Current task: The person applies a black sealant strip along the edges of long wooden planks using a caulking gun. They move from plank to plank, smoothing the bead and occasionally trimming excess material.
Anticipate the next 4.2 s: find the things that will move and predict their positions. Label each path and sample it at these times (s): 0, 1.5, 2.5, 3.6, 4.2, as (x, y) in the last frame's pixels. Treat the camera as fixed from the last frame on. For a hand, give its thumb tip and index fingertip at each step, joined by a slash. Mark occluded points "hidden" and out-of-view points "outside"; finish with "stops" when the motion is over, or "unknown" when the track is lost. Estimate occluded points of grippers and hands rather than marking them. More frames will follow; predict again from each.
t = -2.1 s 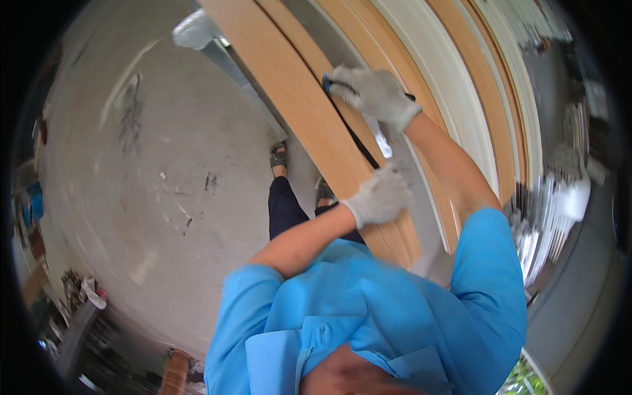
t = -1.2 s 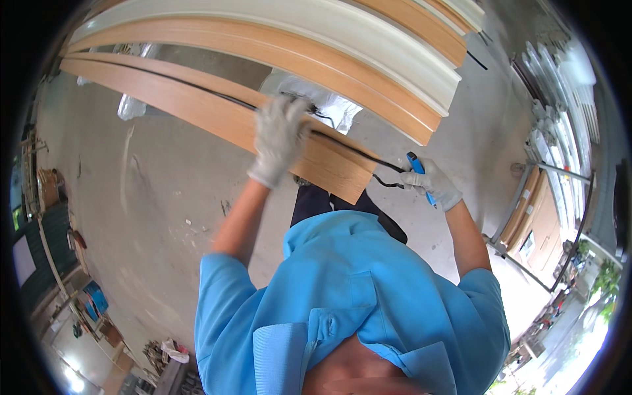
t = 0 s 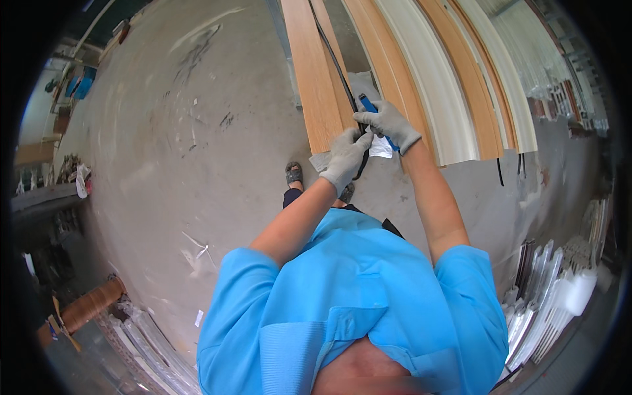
blue utility knife: (376, 118) (371, 124) (341, 30) (368, 106) (342, 70)
long black seal strip: (334, 59) (336, 90) (327, 54) (333, 84) (332, 78)
left hand: (372, 138)/(369, 140) (354, 163)/(356, 165) (309, 149)/(318, 163) (310, 136)/(317, 154) (308, 133)/(314, 156)
right hand: (354, 116)/(360, 120) (349, 116)/(357, 121) (335, 29)/(339, 29) (347, 108)/(351, 102) (339, 71)/(341, 66)

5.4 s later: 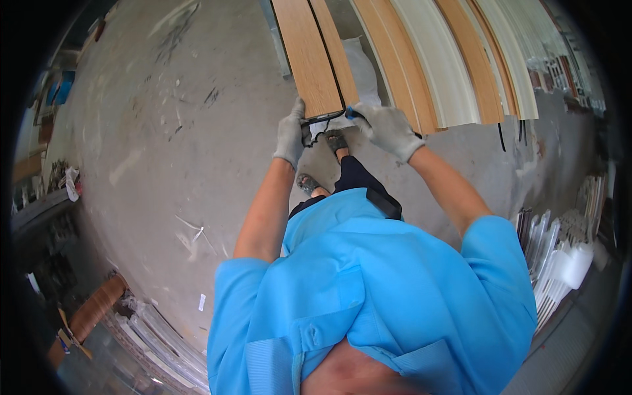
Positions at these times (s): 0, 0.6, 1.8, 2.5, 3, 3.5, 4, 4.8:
blue utility knife: (357, 116) (354, 114) (335, 135) (366, 149) (393, 182) (357, 156) (412, 180) (350, 112)
long black seal strip: (325, 49) (321, 57) (305, 19) (310, 33) (310, 33) (324, 51) (333, 5) (333, 5)
shorter black seal strip offcut: hidden hidden hidden hidden hidden hidden (304, 144) (300, 113)
left hand: (298, 99)/(303, 118) (336, 141)/(326, 116) (298, 110)/(336, 107) (343, 161)/(347, 154) (339, 138)/(327, 117) (334, 163)/(331, 173) (278, 142)/(275, 133) (295, 111)/(344, 103)
right hand: (354, 114)/(356, 104) (335, 120)/(342, 119) (320, 125)/(322, 125) (383, 146)/(392, 139) (396, 193)/(390, 189) (369, 170)/(372, 159) (411, 195)/(418, 187) (338, 123)/(348, 121)

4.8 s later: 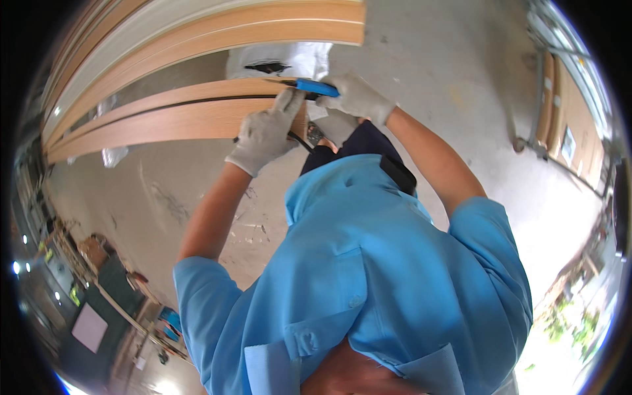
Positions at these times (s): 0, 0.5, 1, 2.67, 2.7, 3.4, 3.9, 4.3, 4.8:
blue utility knife: (311, 87) (312, 101) (392, 86) (326, 19) (309, 25) (66, 89) (68, 96) (85, 95) (83, 110)
shorter black seal strip offcut: (295, 138) (294, 134) (293, 134) (208, 41) (192, 61) (45, 147) (81, 93) (94, 97) (89, 113)
left hand: (291, 141)/(299, 91) (286, 144)/(297, 96) (286, 141)/(294, 97) (82, 146)/(118, 100) (74, 171)/(101, 130) (43, 210)/(43, 198) (75, 119)/(83, 112) (81, 115)/(89, 107) (78, 129)/(83, 123)
right hand: (320, 104)/(321, 91) (314, 118)/(316, 108) (383, 100)/(388, 97) (308, 46)/(316, 35) (291, 51)/(301, 37) (67, 108)/(71, 85) (69, 112)/(73, 98) (85, 105)/(88, 95) (83, 115)/(87, 107)

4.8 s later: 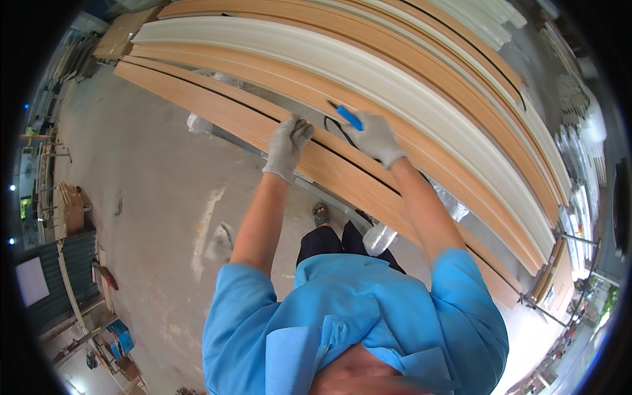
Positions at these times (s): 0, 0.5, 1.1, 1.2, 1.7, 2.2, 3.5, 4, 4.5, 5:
blue utility knife: (348, 117) (445, 101) (458, 116) (459, 122) (457, 161) (430, 169) (351, 211) (421, 210) (422, 237) (415, 268)
shorter black seal strip offcut: (334, 124) (373, 146) (412, 171) (412, 171) (412, 171) (412, 171) (412, 171) (412, 171) (411, 172) (440, 193)
long wood-grain plank with white underside: (375, 81) (375, 81) (341, 71) (344, 78) (324, 91) (329, 93) (338, 175) (343, 183) stops
left hand: (290, 115)/(299, 117) (321, 64)/(310, 57) (327, 69)/(338, 55) (326, 70)/(335, 58) (303, 79)/(310, 70) (274, 87)/(279, 80) (249, 153)/(265, 114) (353, 141)/(356, 138) (396, 177)/(390, 172) (418, 171)/(415, 167)
right hand: (346, 125)/(353, 120) (442, 108)/(446, 109) (450, 123)/(456, 120) (452, 131)/(458, 124) (452, 168)/(456, 152) (425, 172)/(432, 157) (362, 216)/(361, 201) (424, 199)/(428, 192) (428, 238)/(429, 221) (406, 285)/(404, 258)

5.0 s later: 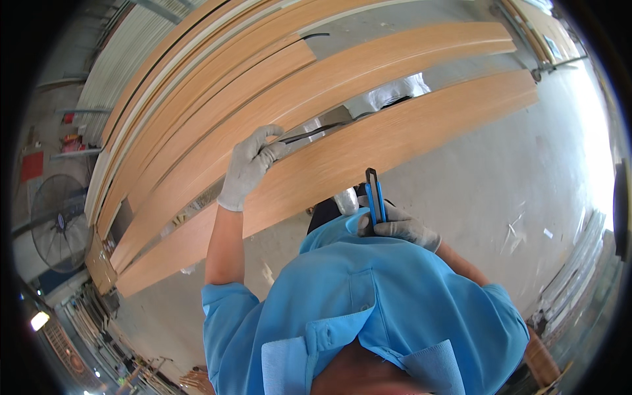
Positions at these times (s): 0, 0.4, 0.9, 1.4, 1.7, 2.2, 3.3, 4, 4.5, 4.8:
blue utility knife: (375, 200) (340, 168) (186, 290) (204, 251) (176, 294) (154, 305) (145, 282) (116, 303) (144, 278) (134, 278)
shorter black seal strip offcut: (314, 132) (293, 177) (171, 289) (170, 289) (163, 314) (150, 323) (137, 288) (132, 282) stops
left hand: (282, 143)/(283, 140) (306, 216)/(303, 198) (190, 311)/(179, 293) (160, 303)/(155, 291) (161, 322)/(153, 315) (153, 336)/(152, 331) (129, 293)/(128, 289) (107, 299)/(106, 294) (128, 289)/(126, 287) (129, 286)/(127, 284)
right hand: (379, 225)/(361, 203) (343, 172)/(328, 148) (200, 277)/(175, 266) (206, 265)/(201, 238) (184, 300)/(169, 290) (158, 308)/(153, 304) (146, 285)/(143, 279) (122, 307)/(119, 301) (146, 281)/(142, 276) (136, 282)/(133, 275)

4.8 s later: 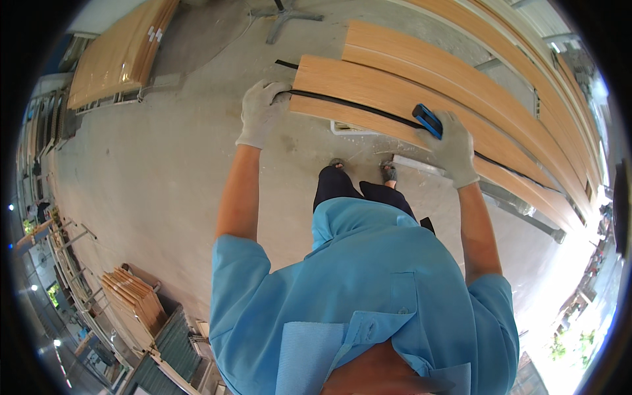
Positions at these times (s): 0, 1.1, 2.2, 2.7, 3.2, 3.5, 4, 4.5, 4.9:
blue utility knife: (429, 121) (321, 84) (314, 80) (313, 83) (381, 92) (431, 117) (444, 152) (420, 139) (309, 101)
shorter black seal strip offcut: (405, 121) (393, 112) (399, 102) (315, 78) (384, 98) (417, 121) (410, 137) stops
left hand: (285, 94)/(285, 86) (297, 98)/(287, 87) (303, 90)/(302, 82) (302, 89)/(302, 82) (297, 87)/(297, 83) (285, 85)/(283, 79) (371, 88)/(367, 64) (354, 86)/(363, 67) (364, 84)/(371, 69)
right hand: (420, 129)/(431, 114) (329, 96)/(311, 60) (319, 91)/(308, 70) (319, 91)/(308, 66) (380, 101)/(384, 77) (428, 124)/(433, 99) (443, 159)/(451, 144) (408, 147)/(424, 144) (289, 119)/(303, 104)

